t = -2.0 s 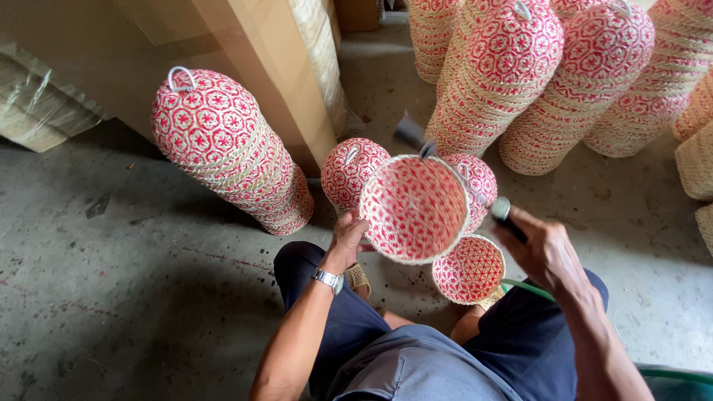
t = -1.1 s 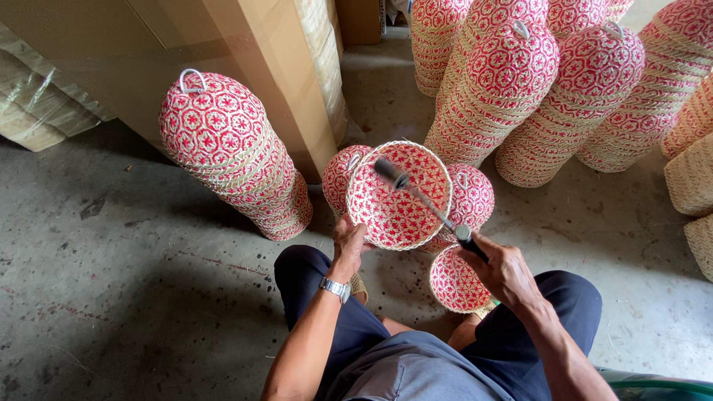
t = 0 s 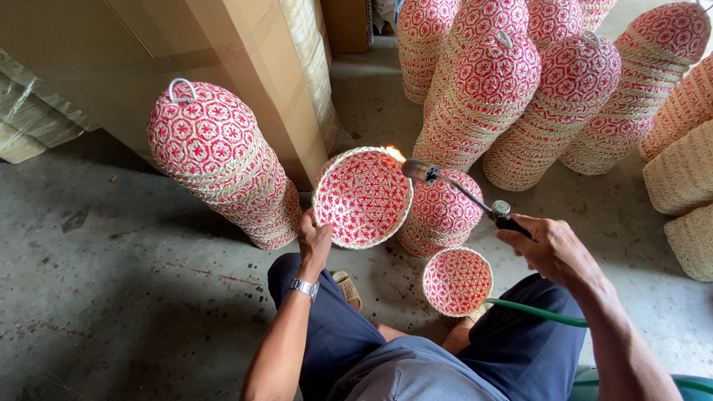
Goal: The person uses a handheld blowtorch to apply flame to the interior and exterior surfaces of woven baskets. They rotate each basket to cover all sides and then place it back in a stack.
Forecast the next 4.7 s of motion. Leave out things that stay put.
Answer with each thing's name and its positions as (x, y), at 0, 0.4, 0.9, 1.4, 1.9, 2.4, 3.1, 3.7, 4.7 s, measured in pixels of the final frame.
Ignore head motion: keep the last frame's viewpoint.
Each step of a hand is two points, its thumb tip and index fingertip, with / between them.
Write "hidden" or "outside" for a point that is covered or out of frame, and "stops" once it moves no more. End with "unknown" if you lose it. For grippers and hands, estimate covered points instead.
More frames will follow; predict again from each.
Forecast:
gas blowtorch with green hose: (475, 199) (472, 201) (465, 215) (460, 222) (439, 203) (438, 232) (420, 217) (492, 175) (425, 221)
red patterned woven basket: (362, 198) (352, 190) (343, 176) (342, 161) (377, 178) (379, 172) (401, 181) (418, 213) (382, 193)
left hand: (329, 227)/(321, 212) (324, 224)/(314, 208) (325, 215)/(313, 203) (334, 211)/(324, 197) (369, 226)/(357, 213) (365, 222)/(342, 204) (371, 224)/(357, 208) (368, 235)/(363, 215) (378, 247)/(381, 240)
right hand: (495, 233)/(500, 229) (497, 236)/(501, 237) (487, 246)/(492, 246) (484, 255)/(486, 250) (454, 237)/(459, 230) (460, 264)/(463, 254) (447, 247)/(453, 240) (470, 214)/(479, 227) (450, 243)/(453, 234)

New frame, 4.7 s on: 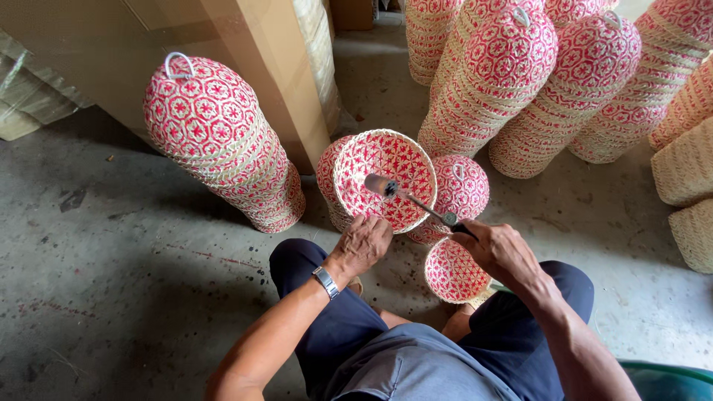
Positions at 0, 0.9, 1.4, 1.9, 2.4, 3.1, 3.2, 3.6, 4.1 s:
gas blowtorch with green hose: (430, 211) (485, 192) (493, 183) (443, 94) (457, 136) (476, 192) (468, 212) stops
red patterned woven basket: (385, 180) (342, 186) (319, 175) (346, 183) (354, 184) (310, 144) (308, 139) (308, 133) (313, 145)
left hand: (381, 236)/(384, 229) (289, 183)/(296, 189) (253, 187)/(261, 173) (282, 193)/(288, 181) (294, 188)/(301, 181) (248, 172)/(263, 154) (254, 174)/(267, 154) (259, 173)/(273, 154) (249, 164)/(258, 146)
right hand: (455, 234)/(458, 224) (516, 218)/(522, 239) (527, 211)/(537, 230) (446, 192)/(457, 204) unknown

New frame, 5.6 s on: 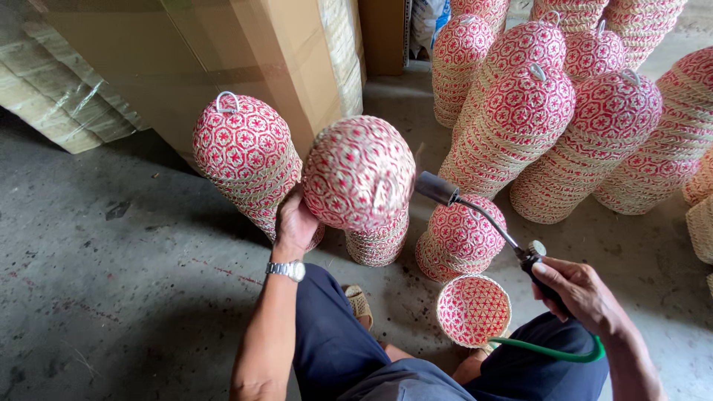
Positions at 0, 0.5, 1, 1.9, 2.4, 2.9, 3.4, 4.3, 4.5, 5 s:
gas blowtorch with green hose: (505, 236) (471, 243) (503, 210) (499, 207) (498, 196) (464, 236) (523, 208) (500, 228) (499, 233) (533, 224)
red patterned woven basket: (359, 174) (371, 180) (358, 204) (370, 185) (380, 196) (361, 174) (367, 165) (369, 188) (370, 184) (375, 191)
left hand: (300, 186)/(309, 172) (337, 186)/(345, 180) (302, 200)/(312, 192) (323, 195)/(330, 196) (338, 202)/(346, 193) (329, 192)/(332, 177) (332, 183)/(336, 172) (373, 186)/(366, 171) (376, 177)/(371, 166) (427, 255)/(427, 234)
right hand: (534, 262)/(535, 286) (504, 263)/(517, 280) (532, 231)/(545, 257) (525, 237)/(529, 257) (525, 225)/(533, 246) (499, 260)/(505, 278) (544, 249)/(535, 260) (518, 265)/(512, 275) (516, 267)/(510, 276) (545, 257)/(529, 260)

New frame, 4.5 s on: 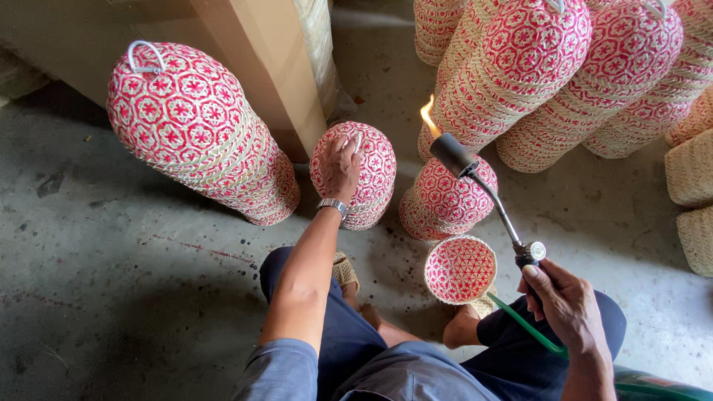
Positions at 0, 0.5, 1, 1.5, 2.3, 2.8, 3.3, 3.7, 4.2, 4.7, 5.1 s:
gas blowtorch with green hose: (509, 226) (548, 215) (527, 217) (537, 219) (512, 181) (512, 184) (511, 224) (499, 226) (493, 234) (475, 240) (485, 169)
red patterned woven basket: (460, 270) (460, 270) (448, 282) (436, 291) (408, 212) (372, 184) (324, 144) (328, 151) (340, 160) (324, 144) (396, 196)
left hand: (360, 153)/(353, 140) (421, 243)/(420, 218) (438, 279)/(422, 246) (417, 271)/(408, 255) (344, 237)/(342, 237) (332, 231)/(314, 199) (260, 179)/(227, 139) (271, 184)/(237, 146) (289, 196)/(261, 162) (302, 208)/(264, 186) (387, 264)/(357, 231)
right hand: (529, 268)/(520, 276) (563, 255)/(542, 255) (545, 257)/(530, 270) (555, 254)/(536, 257) (500, 234)/(505, 241) (516, 241)/(516, 248) (539, 277)/(542, 299) (524, 273)/(522, 288) (513, 280)/(515, 295) (500, 287)/(505, 304) (462, 227)/(473, 229)

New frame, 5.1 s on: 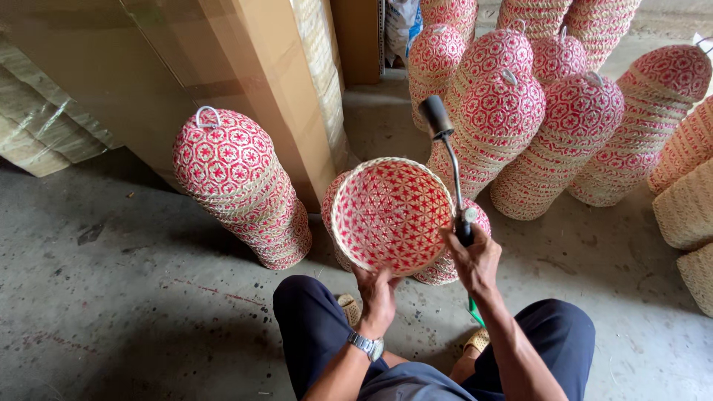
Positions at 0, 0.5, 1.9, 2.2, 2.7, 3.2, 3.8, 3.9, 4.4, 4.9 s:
gas blowtorch with green hose: (458, 187) (458, 199) (430, 238) (431, 232) (444, 251) (444, 238) (469, 237) stops
red patterned woven basket: (393, 217) (417, 263) (377, 203) (370, 194) (350, 182) (346, 185) (353, 183) (355, 187) (356, 195) (354, 203)
left hand: (385, 264)/(361, 243) (367, 247)/(367, 241) (358, 242)/(343, 220) (352, 238)/(333, 218) (341, 230)/(323, 214) (336, 231)/(321, 220) (323, 220)/(318, 207) (323, 220)/(317, 208) (317, 214)/(317, 205) (311, 203)/(314, 200)
right hand: (444, 233)/(455, 237) (466, 239)/(475, 237) (447, 274)/(454, 261) (448, 268)/(453, 257) (467, 289)/(471, 270) (460, 280)/(463, 262) (489, 275)/(488, 267) (490, 274)/(489, 269) (495, 270)/(504, 289) (497, 269)/(503, 286)

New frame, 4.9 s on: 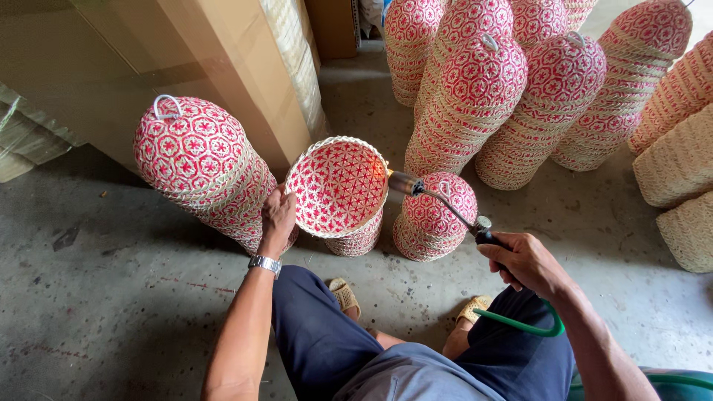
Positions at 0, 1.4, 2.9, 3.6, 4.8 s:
gas blowtorch with green hose: (459, 215) (467, 155) (464, 196) (458, 241) (481, 198)
red patterned woven basket: (336, 187) (392, 194) (350, 192) (330, 170) (327, 211)
left hand: (291, 191)/(294, 187) (368, 240)/(362, 221) (312, 218)/(309, 203) (323, 219)/(308, 208) (277, 190)/(244, 177)
right hand: (483, 246)/(490, 263) (446, 202)/(456, 208) (490, 232)/(497, 207) (487, 269)/(494, 257) (499, 242)/(492, 257)

